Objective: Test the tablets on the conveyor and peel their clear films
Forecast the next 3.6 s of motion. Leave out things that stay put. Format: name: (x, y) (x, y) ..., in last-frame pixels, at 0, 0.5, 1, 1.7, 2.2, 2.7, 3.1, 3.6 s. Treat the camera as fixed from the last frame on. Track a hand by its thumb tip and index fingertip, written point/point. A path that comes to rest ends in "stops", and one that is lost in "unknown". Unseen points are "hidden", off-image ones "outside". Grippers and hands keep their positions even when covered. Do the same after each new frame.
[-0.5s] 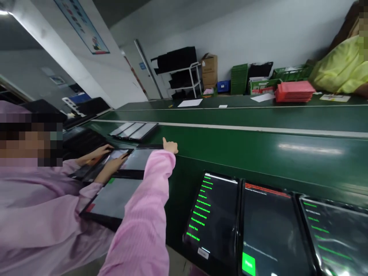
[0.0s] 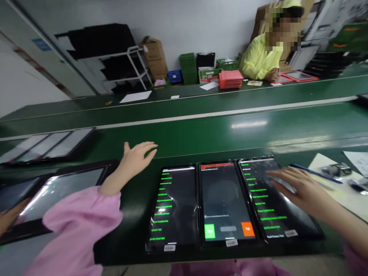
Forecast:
left hand: (153, 148)/(157, 149) (178, 179)/(186, 171) (161, 183)/(163, 178) (164, 182)/(168, 174) (165, 182)/(169, 174) (165, 182)/(169, 175) (164, 182)/(169, 175) (180, 189)/(184, 180)
right hand: (273, 182)/(265, 175) (263, 182)/(257, 181) (252, 171)/(247, 167) (227, 216)/(219, 208) (203, 173)/(205, 166) (210, 173)/(207, 168) (208, 179)/(210, 179) (212, 174)/(208, 172)

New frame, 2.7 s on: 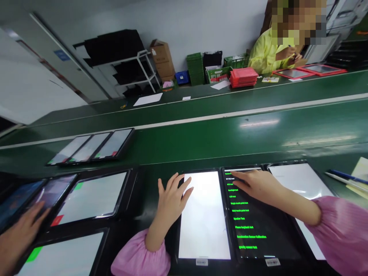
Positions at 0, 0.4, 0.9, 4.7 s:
black tray of three tablets: (91, 147) (91, 147) (91, 147) (187, 146)
left hand: (188, 187)/(190, 180) (187, 188)/(190, 180) (206, 196)/(208, 186) (179, 171)/(181, 164)
right hand: (236, 179)/(230, 173) (234, 185)/(235, 185) (238, 180)/(231, 177) outside/(344, 174)

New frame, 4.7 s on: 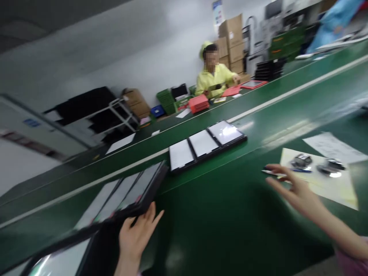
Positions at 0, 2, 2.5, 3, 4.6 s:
black tray of three tablets: (122, 195) (203, 224) (201, 221) stops
clear screen film: hidden (244, 197) (244, 197) (244, 197) (232, 187)
left hand: (134, 216)/(139, 208) (148, 249)/(141, 245) unknown

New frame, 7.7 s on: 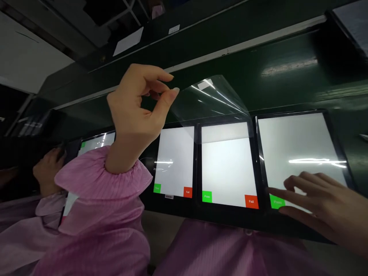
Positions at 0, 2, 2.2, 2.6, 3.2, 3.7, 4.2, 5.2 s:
clear screen film: (212, 107) (230, 168) stops
clear screen film: (174, 162) hidden (171, 200) (167, 188) (169, 120) (181, 123) (163, 120) (172, 167)

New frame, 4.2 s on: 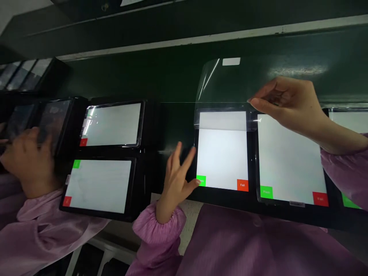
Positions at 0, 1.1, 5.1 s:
clear screen film: (224, 94) (246, 157) (246, 157)
left hand: (202, 182)/(193, 151) (226, 203)/(238, 195) (202, 172)/(192, 155)
right hand: (248, 105)/(255, 105) (357, 226)/outside unknown

